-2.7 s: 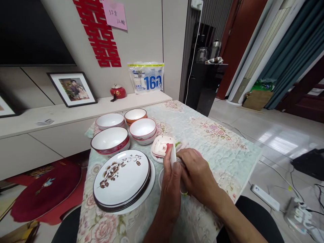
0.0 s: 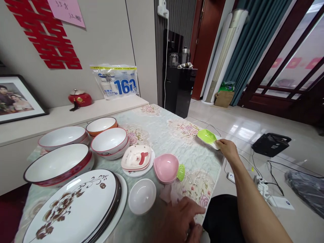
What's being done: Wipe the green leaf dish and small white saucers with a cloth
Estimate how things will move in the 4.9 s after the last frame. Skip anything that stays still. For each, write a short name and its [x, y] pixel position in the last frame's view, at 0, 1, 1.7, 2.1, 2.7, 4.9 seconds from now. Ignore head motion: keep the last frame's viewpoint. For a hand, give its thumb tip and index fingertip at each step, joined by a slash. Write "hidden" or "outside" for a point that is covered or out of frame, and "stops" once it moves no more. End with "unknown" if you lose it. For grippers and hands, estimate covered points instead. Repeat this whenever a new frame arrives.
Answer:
pale pink cloth: [173, 194] [181, 219] [173, 222] [178, 215] [160, 171] [148, 173]
small white saucer: [142, 196] [142, 196] [149, 194] [149, 191] [149, 174] hidden
left hand: [191, 225]/[205, 214] [163, 199]/[177, 187] [133, 186]/[139, 188] [130, 186]/[137, 185] [146, 180]/[146, 182] unknown
right hand: [216, 141]/[215, 145] [189, 146]/[187, 145] [176, 237]/[172, 212] [171, 217]/[166, 205] [162, 174]/[150, 161] [142, 188]/[141, 190]

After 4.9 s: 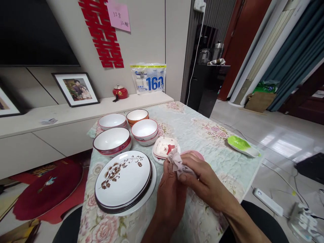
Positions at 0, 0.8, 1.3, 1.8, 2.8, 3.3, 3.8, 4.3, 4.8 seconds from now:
pale pink cloth: [178, 163] [178, 178] [189, 173] [191, 172] [183, 181] [177, 183] [176, 189] [175, 190] [185, 193]
small white saucer: hidden [174, 161] [174, 162] [176, 162] [173, 165] [172, 167] [171, 168] [174, 182] [176, 185]
right hand: [179, 172]/[177, 174] [179, 176]/[169, 172] [183, 173]/[179, 156] [185, 172]/[181, 153] [186, 174]/[172, 166] [184, 179]/[171, 177] [179, 187]/[168, 182] [181, 182]/[172, 187] [181, 185]/[178, 188]

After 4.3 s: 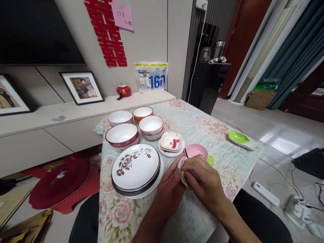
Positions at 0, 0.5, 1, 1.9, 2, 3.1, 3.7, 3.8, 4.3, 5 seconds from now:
pale pink cloth: [184, 173] [192, 177] [195, 178] [183, 166] [182, 166] [179, 166] [191, 178] [194, 180] [202, 168] [190, 165]
small white saucer: [182, 167] [184, 169] [184, 170] [184, 174] [185, 175] [179, 168] [180, 169] [182, 170] [185, 167] [185, 170]
left hand: [181, 167]/[186, 154] [185, 172]/[185, 156] [186, 176]/[186, 157] [180, 169]/[186, 160] [179, 168]/[187, 161] [173, 166]/[176, 153] [172, 162]/[183, 158] [174, 163]/[183, 158] [187, 172]/[187, 166] [189, 178]/[187, 180]
right hand: [189, 168]/[181, 171] [188, 170]/[185, 173] [189, 170]/[186, 173] [187, 168]/[183, 171] [186, 168]/[180, 171] [182, 178]/[174, 173] [186, 181]/[178, 178] [186, 181]/[183, 176] [196, 165]/[195, 157] [192, 164]/[188, 158]

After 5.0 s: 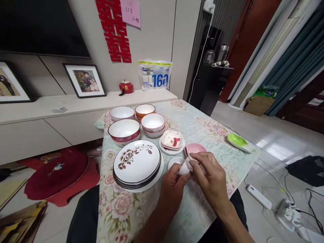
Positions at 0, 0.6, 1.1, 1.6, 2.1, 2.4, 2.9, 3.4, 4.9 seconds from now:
pale pink cloth: [191, 162] [193, 159] [189, 159] [192, 170] [193, 162] [194, 162] [202, 174] [204, 179] [197, 181]
small white saucer: [185, 167] [189, 169] [186, 169] [186, 168] [187, 168] stops
left hand: [190, 175]/[188, 177] [192, 177]/[190, 180] [191, 176]/[189, 177] [193, 174]/[190, 172] [193, 172]/[192, 169] [194, 174]/[191, 172] [194, 180]/[191, 183] [198, 180]/[194, 178] [194, 177]/[190, 178]
right hand: [193, 161]/[190, 155] [195, 158]/[191, 155] [192, 163]/[187, 158] [193, 164]/[189, 163] [196, 164]/[191, 165] [196, 165]/[191, 166] [198, 162]/[194, 160] [203, 161]/[196, 157] [196, 168]/[191, 160]

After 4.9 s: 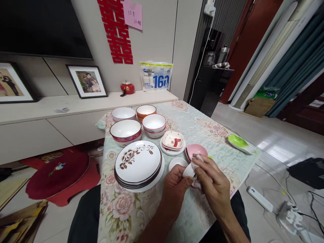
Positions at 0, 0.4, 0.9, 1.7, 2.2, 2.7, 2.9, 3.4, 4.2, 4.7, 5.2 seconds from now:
pale pink cloth: [198, 181] [204, 181] [204, 180] [205, 180] [202, 182] stops
small white saucer: [190, 169] [193, 171] [191, 176] [195, 173] [194, 173] [195, 176] [195, 175] [194, 172] [192, 169] [194, 170] [193, 177]
left hand: [194, 177]/[191, 178] [196, 178]/[192, 179] [196, 181]/[195, 182] [197, 183]/[194, 185] [198, 181]/[194, 182] [199, 180]/[198, 183] [197, 178]/[198, 179] [197, 180]/[196, 184] [194, 176]/[192, 178] [195, 177]/[194, 179] [200, 182]/[197, 184]
right hand: [197, 168]/[192, 160] [203, 163]/[198, 155] [195, 173]/[188, 168] [203, 162]/[196, 159] [203, 164]/[197, 158] [202, 169]/[195, 164] [191, 177]/[183, 171] [193, 175]/[186, 168] [201, 162]/[195, 154] [202, 160]/[196, 154] [197, 171]/[190, 164]

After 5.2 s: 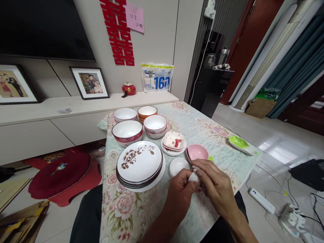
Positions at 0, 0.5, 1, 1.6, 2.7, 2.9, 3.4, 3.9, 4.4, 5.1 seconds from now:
pale pink cloth: [202, 183] [199, 183] [205, 183] [200, 182] [210, 185] [204, 185] [206, 186] [203, 186] [206, 185] [194, 163]
small white saucer: [193, 177] [193, 173] [195, 171] [192, 171] [196, 174] [194, 175] [196, 172] [194, 175] [196, 175] [190, 168]
left hand: [201, 181]/[198, 184] [199, 179]/[195, 180] [197, 177]/[194, 179] [196, 177]/[196, 178] [197, 177]/[197, 176] [199, 182]/[198, 183] [198, 180]/[196, 180] [199, 181]/[198, 176] [202, 183]/[199, 182] [195, 171]/[196, 170]
right hand: [198, 171]/[191, 164] [198, 167]/[192, 157] [203, 161]/[196, 155] [198, 164]/[191, 157] [204, 165]/[198, 162] [201, 167]/[193, 163] [206, 161]/[198, 158] [201, 168]/[193, 163] [207, 163]/[199, 163] [196, 168]/[192, 161]

